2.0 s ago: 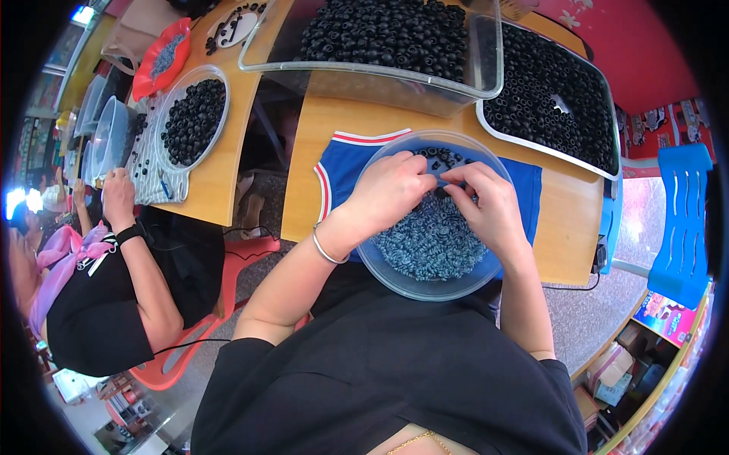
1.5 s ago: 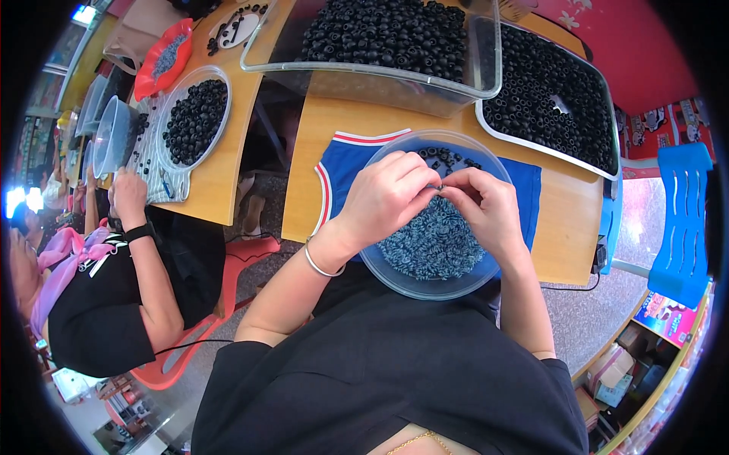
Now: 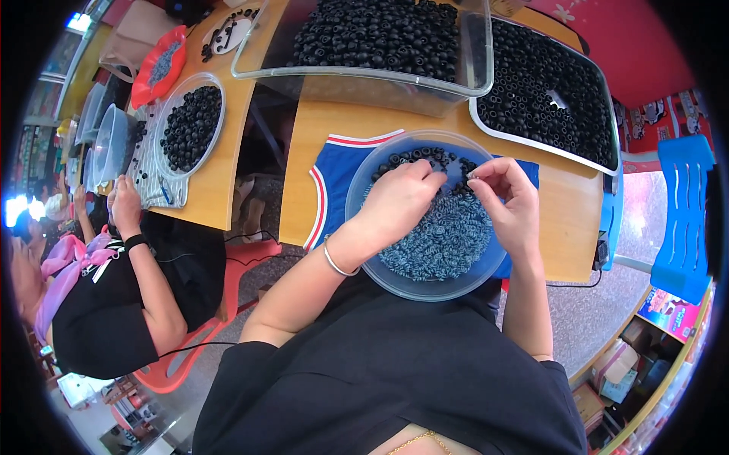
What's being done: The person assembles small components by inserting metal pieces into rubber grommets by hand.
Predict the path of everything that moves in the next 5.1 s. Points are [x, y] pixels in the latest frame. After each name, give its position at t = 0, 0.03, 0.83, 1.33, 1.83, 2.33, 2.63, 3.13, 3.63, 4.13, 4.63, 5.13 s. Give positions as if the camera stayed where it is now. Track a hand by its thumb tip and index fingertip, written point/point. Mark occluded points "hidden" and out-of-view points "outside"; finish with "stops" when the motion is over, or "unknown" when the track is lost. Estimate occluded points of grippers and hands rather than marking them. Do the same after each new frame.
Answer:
black rubber grommet: hidden hidden [432, 201] [423, 193] [412, 186] [423, 189] [426, 195] [431, 200] [439, 200] hidden hidden hidden
small metal spring: [470, 180] [471, 180] [437, 201] hidden hidden hidden hidden hidden hidden hidden hidden hidden
left hand: [430, 196]/[446, 181] [430, 194]/[445, 179] [432, 209]/[430, 183] [418, 195]/[426, 182] [408, 182]/[421, 171] [410, 184]/[423, 174] [415, 189]/[425, 179] [418, 190]/[426, 179] [431, 189]/[429, 164] [406, 126]/[408, 115] [386, 172]/[387, 156] [417, 174]/[425, 160]
right hand: [473, 180]/[481, 173] [473, 181]/[480, 173] [443, 204]/[450, 195] [449, 193]/[457, 180] [446, 185]/[447, 176] [446, 192]/[445, 179] [436, 202]/[443, 189] [433, 212]/[439, 188] [433, 210]/[434, 182] [463, 184]/[460, 169] [417, 168]/[413, 156] [461, 166]/[463, 159]

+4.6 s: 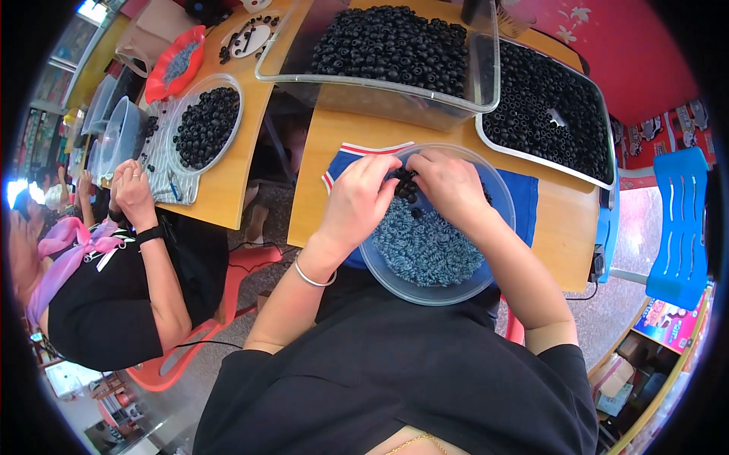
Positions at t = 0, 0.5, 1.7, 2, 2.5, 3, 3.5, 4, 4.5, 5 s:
black rubber grommet: hidden hidden [420, 194] [414, 195] [419, 194] [425, 201] [425, 204] [428, 219] hidden hidden
left hand: [396, 179]/[399, 164] [424, 183]/[432, 170] [413, 192]/[421, 181] [409, 194]/[418, 179] [412, 191]/[423, 176] [414, 196]/[424, 184] [416, 197]/[425, 188] [422, 211]/[428, 183] [430, 133]/[437, 116] [413, 191]/[417, 181]
right hand: [425, 178]/[421, 165] [466, 176]/[468, 170] [462, 180]/[461, 169] [455, 184]/[453, 173] [457, 190]/[454, 174] [439, 208]/[443, 196] [433, 216]/[440, 197] [426, 230]/[426, 206] [477, 193]/[477, 177] [445, 183]/[444, 176]

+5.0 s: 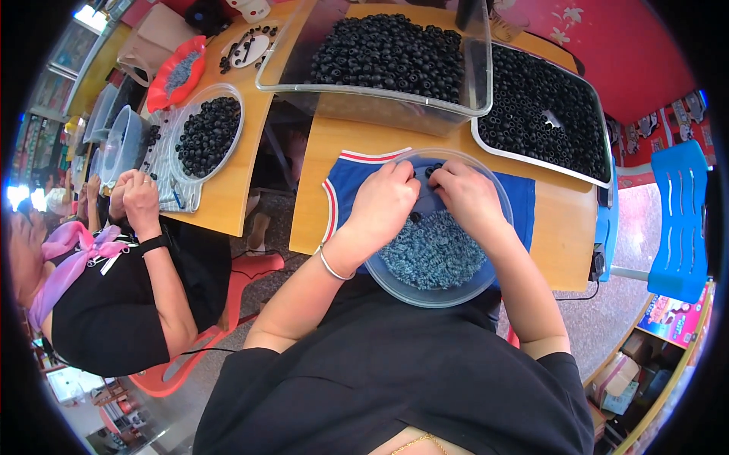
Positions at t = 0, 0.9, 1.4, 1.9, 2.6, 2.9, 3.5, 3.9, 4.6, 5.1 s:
black rubber grommet: hidden [429, 184] [400, 196] [397, 196] [396, 200] [404, 202] [415, 205] [408, 199] [413, 202] [420, 210]
small black insert: hidden hidden hidden hidden hidden hidden hidden [459, 200] [454, 199] [432, 215]
left hand: [412, 196]/[416, 186] [427, 189]/[432, 180] [393, 193]/[405, 183] [390, 192]/[399, 183] [390, 196]/[395, 188] [397, 199]/[403, 189] [405, 198]/[412, 192] [403, 200]/[410, 183] [406, 201]/[418, 185] [411, 204]/[418, 196]
right hand: [444, 187]/[442, 180] [487, 180]/[484, 172] [489, 174]/[477, 172] [445, 198]/[441, 196] [433, 209]/[432, 200] [436, 203]/[432, 196] [427, 211]/[431, 199] [464, 195]/[453, 186] [458, 200]/[443, 185] [435, 222]/[443, 208]

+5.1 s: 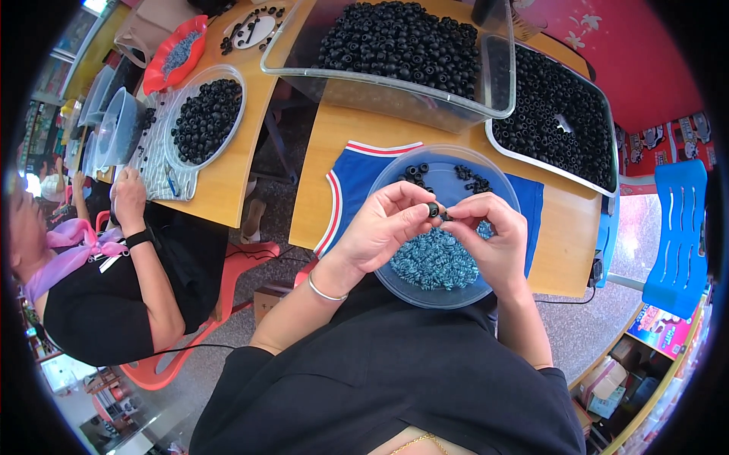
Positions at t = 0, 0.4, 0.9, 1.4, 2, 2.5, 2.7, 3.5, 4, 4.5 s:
black rubber grommet: [432, 210] [434, 214] [434, 226] [441, 230] hidden hidden hidden hidden hidden hidden
left hand: [423, 203]/[430, 195] [425, 209]/[429, 199] [430, 213]/[432, 195] [444, 222]/[443, 191] [370, 131]/[364, 137] [354, 139]/[348, 148] stops
right hand: [447, 223]/[456, 210] [442, 226]/[453, 217] [439, 236]/[439, 212] [441, 239]/[444, 214] [571, 201]/[569, 193] [557, 206]/[556, 204] [552, 206]/[553, 203] [546, 205]/[548, 200] [545, 205]/[548, 200] [542, 210]/[546, 203]

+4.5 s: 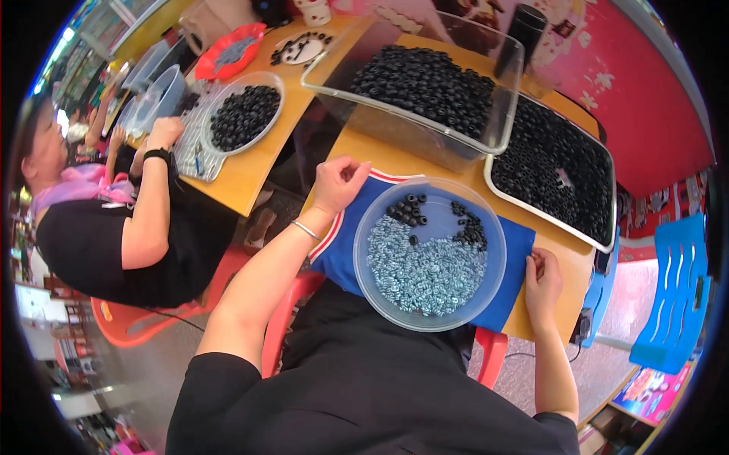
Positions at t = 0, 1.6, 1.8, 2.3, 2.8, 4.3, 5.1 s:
black rubber grommet: [413, 240] [413, 240] [413, 240] [414, 235] [415, 230] [371, 171] [370, 174]
left hand: [370, 163]/[359, 172] [376, 170]/[367, 177] [369, 169]/[360, 177] [417, 237]/[426, 228] [417, 240]/[426, 229] [375, 173]/[375, 165] [375, 177]/[374, 166]

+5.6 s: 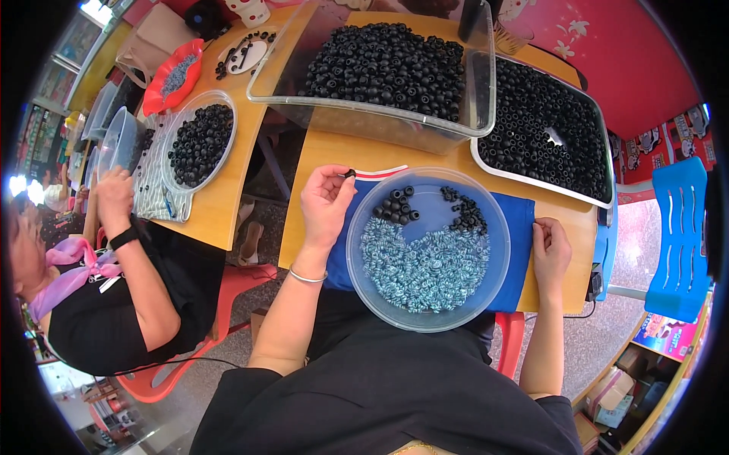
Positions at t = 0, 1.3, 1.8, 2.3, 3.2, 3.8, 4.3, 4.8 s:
black rubber grommet: [350, 174] [348, 177] [413, 215] [412, 214] hidden hidden hidden [428, 233]
small metal spring: hidden hidden hidden hidden [433, 229] [432, 244] [442, 224] [434, 234]
left hand: [355, 178]/[349, 167] [340, 170]/[351, 169] [417, 218]/[423, 204] [416, 217]/[427, 207] [435, 237]/[430, 222] [432, 237]/[424, 247] [426, 236]/[431, 219] [427, 239]/[438, 220]
right hand: [540, 223]/[543, 221] [536, 220]/[539, 216] [457, 227]/[451, 221] [454, 224]/[449, 219] [444, 232]/[447, 223] [442, 244]/[450, 236] [454, 227]/[456, 216] [441, 239]/[446, 227]

